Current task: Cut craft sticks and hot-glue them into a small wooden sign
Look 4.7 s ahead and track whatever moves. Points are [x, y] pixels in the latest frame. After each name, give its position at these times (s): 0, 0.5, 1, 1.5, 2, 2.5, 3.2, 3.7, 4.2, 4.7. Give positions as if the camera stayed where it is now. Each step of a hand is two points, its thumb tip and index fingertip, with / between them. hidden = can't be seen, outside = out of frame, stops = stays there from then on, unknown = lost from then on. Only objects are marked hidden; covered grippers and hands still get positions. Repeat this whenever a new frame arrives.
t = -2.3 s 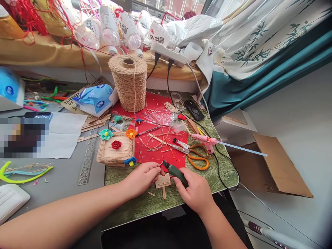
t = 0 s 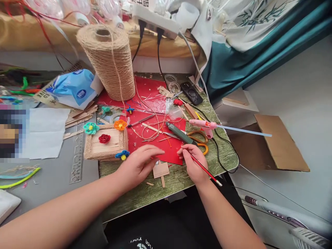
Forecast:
red pencil: [202, 167] [198, 153] [198, 162] [196, 152] [191, 147] [192, 152] [190, 145] [190, 147] [190, 146] [192, 148]
left hand: [153, 157]/[163, 153] [159, 167]/[166, 164] [165, 171]/[170, 166] [163, 172]/[171, 165] [165, 177]/[172, 168] [167, 179]/[173, 165] [165, 177]/[171, 166] stops
right hand: [185, 151]/[183, 149] [178, 149]/[178, 149] [180, 152]/[173, 149] [179, 145]/[173, 147] [169, 147]/[172, 150] [169, 147]/[173, 150] [170, 144]/[173, 150] stops

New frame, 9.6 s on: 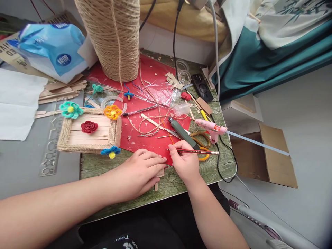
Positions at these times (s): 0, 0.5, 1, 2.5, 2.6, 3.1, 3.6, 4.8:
red pencil: [194, 151] [195, 151] [195, 151] [198, 159] [198, 160] [199, 160] [199, 160] [188, 164]
small wooden craft-stick sign: [160, 173] [160, 173] [160, 173] hidden [155, 172] [154, 185] [157, 185] [161, 150]
right hand: [170, 146]/[171, 152] [171, 145]/[172, 151] [171, 145]/[173, 152] [177, 148]/[177, 147] [177, 148]/[178, 148] [179, 148]/[179, 148] [181, 147]/[178, 145] [174, 149]/[174, 144]

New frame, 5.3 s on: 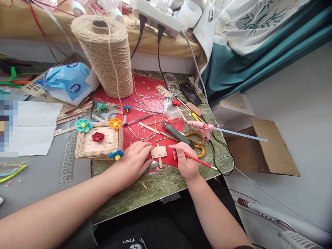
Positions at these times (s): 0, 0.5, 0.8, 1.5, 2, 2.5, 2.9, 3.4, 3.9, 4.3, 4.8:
red pencil: [196, 160] [179, 148] [180, 151] [177, 149] [180, 154] [178, 148] stops
left hand: [151, 160]/[155, 150] [154, 170]/[156, 166] [161, 196]/[163, 165] [161, 195]/[163, 164] [161, 195]/[165, 165] [159, 183]/[160, 165] [159, 183]/[161, 160] [157, 181]/[158, 160] [156, 192]/[160, 162] stops
right hand: [179, 148]/[171, 146] [160, 145]/[161, 148] [160, 148]/[161, 148] [158, 147]/[159, 150] [159, 150]/[160, 151] [160, 145]/[161, 150] [159, 145]/[160, 150] [155, 144]/[159, 151] stops

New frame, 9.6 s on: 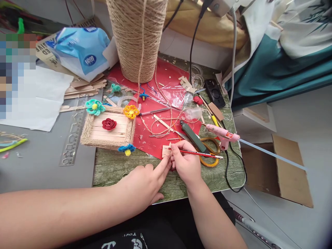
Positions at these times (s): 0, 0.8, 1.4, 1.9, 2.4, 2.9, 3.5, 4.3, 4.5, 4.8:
red pencil: [196, 153] [196, 154] [196, 154] [197, 153] [201, 159] [211, 164] [212, 164] [194, 150] [202, 151] [187, 153]
small wooden craft-stick sign: [167, 151] [166, 152] [167, 152] [167, 152] [168, 152] [171, 153] [172, 157] [171, 157] [171, 156] [169, 156]
left hand: [159, 193]/[171, 163] [159, 193]/[170, 163] [159, 194]/[170, 163] [159, 193]/[170, 163] [160, 194]/[169, 164] [161, 193]/[169, 166] [163, 196]/[160, 197] [158, 179]/[168, 170] [164, 185]/[173, 170] [167, 188]/[173, 169]
right hand: [172, 144]/[173, 151] [172, 144]/[173, 152] [173, 144]/[174, 152] [174, 144]/[175, 152] [177, 146]/[176, 151] [193, 146]/[192, 149] [202, 143]/[202, 136] [204, 144]/[214, 132] [200, 151]/[227, 145] [178, 156]/[177, 153]

